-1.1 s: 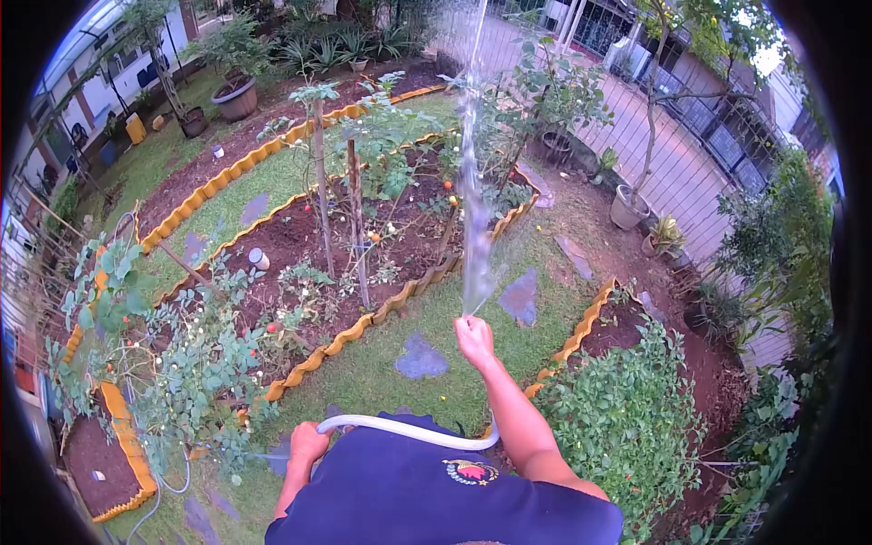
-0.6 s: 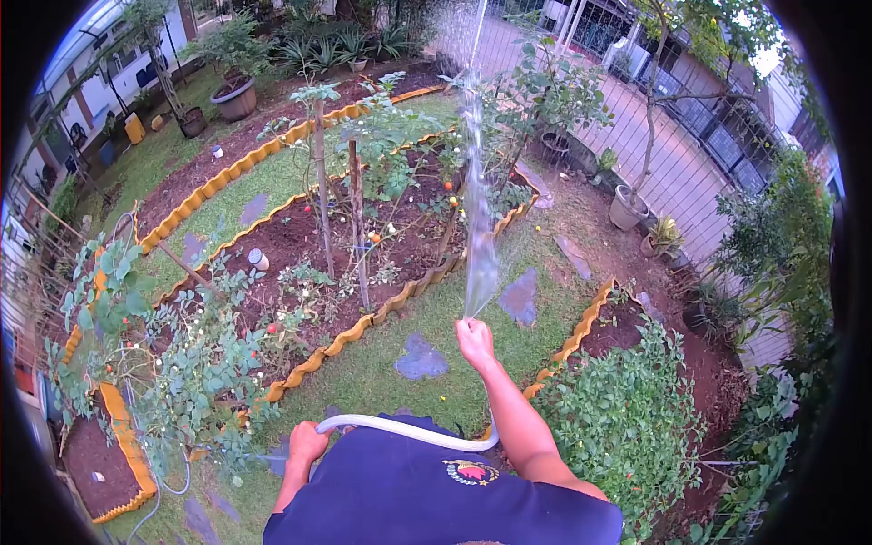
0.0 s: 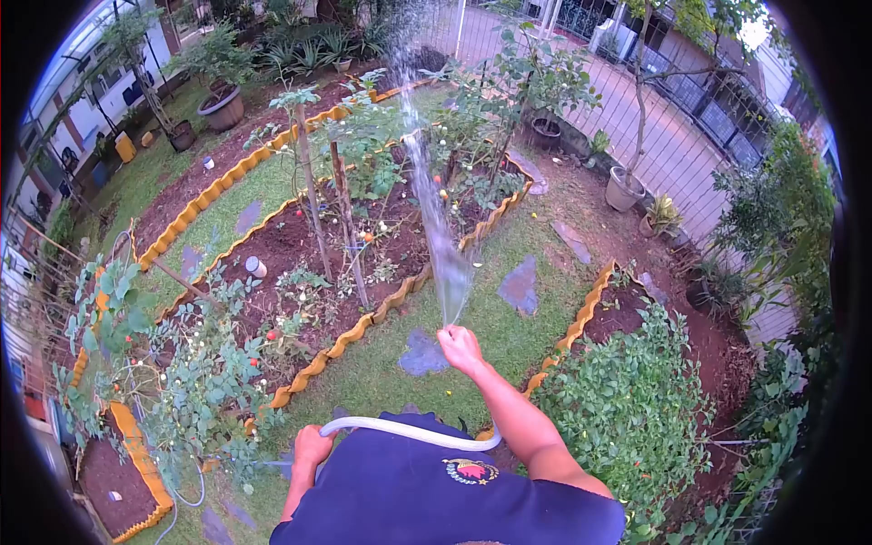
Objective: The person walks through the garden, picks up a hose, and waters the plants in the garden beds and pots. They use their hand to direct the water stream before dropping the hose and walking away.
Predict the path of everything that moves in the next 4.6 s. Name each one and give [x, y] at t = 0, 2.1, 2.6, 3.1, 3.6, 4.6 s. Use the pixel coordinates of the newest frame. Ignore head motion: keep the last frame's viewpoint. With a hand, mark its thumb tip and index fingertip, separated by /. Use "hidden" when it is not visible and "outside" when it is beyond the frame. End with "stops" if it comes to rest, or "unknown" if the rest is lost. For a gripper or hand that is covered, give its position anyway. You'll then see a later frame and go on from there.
light gray garden hose: [411, 432] [415, 431] [413, 429] [414, 431] [416, 444] [366, 492]
right hand: [443, 332]/[445, 339] [454, 321]/[456, 330] [455, 320]/[457, 330] [458, 322]/[461, 331] [455, 329]/[458, 338] [342, 395]/[355, 403]

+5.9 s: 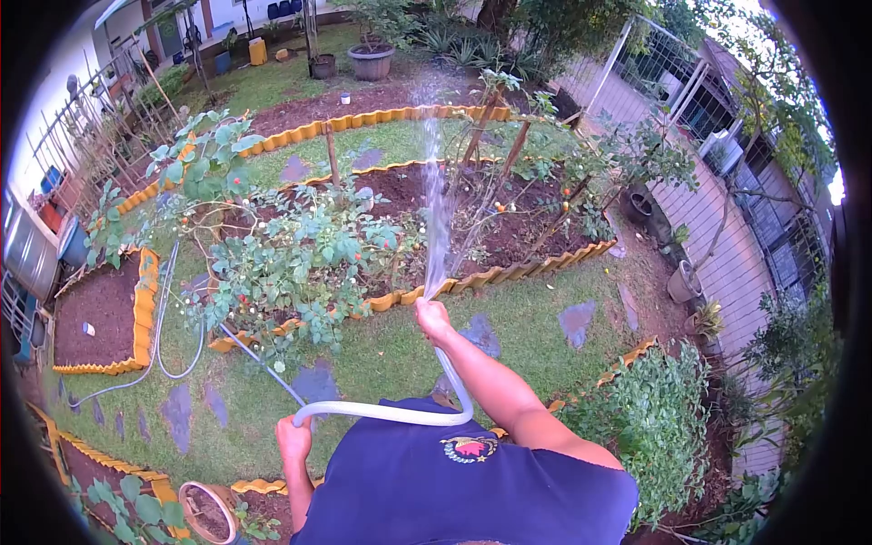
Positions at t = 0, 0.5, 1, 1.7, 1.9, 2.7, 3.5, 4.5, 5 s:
light gray garden hose: [398, 416] [379, 411] [360, 370] [344, 354] [324, 362] [304, 368] [317, 362] [324, 366] [325, 366]
left hand: [307, 416]/[303, 425] [282, 418]/[280, 425] [261, 382]/[261, 402] [249, 360]/[247, 380] [237, 360]/[236, 379] [219, 365]/[216, 377] [234, 360]/[230, 370] stops
right hand: [417, 301]/[418, 315] [404, 291]/[403, 303] [389, 239]/[388, 250] [378, 232]/[378, 242] [366, 237]/[365, 246] [347, 250]/[346, 260] [358, 251]/[357, 261] [366, 253]/[365, 265] [367, 251]/[365, 261]

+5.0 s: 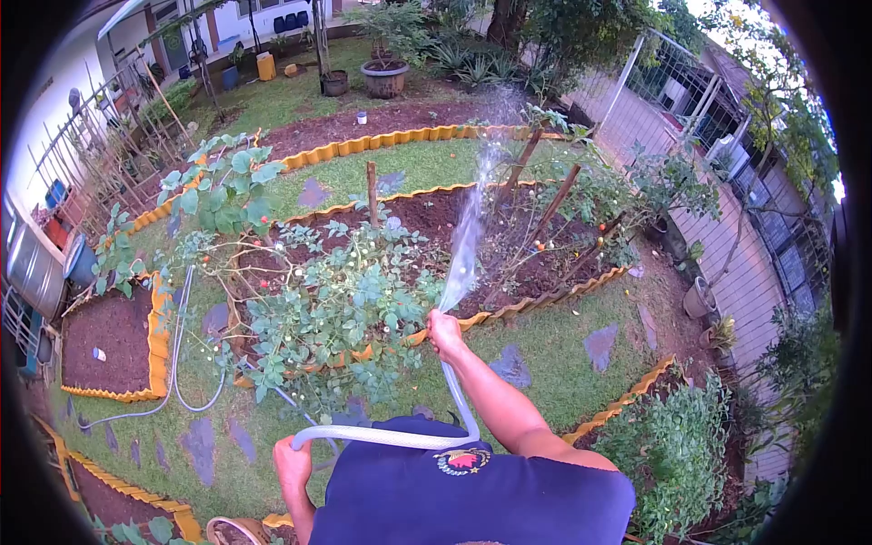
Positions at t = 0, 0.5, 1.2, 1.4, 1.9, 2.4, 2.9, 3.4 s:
light gray garden hose: [401, 439] [406, 440] [413, 437] [415, 436] [433, 437] [445, 424] [453, 413] [457, 410]
left hand: [307, 439]/[303, 450] [312, 439]/[307, 450] [324, 440]/[320, 450] [327, 439]/[322, 450] [345, 433]/[336, 450] [357, 423]/[349, 436] [370, 413]/[360, 431] [374, 412]/[364, 431]
right hand: [431, 315]/[430, 326] [423, 325]/[424, 340] [425, 338]/[429, 349] [429, 334]/[433, 346] [436, 338]/[442, 352] [459, 318]/[463, 330] [458, 320]/[463, 333] [466, 313]/[470, 326]

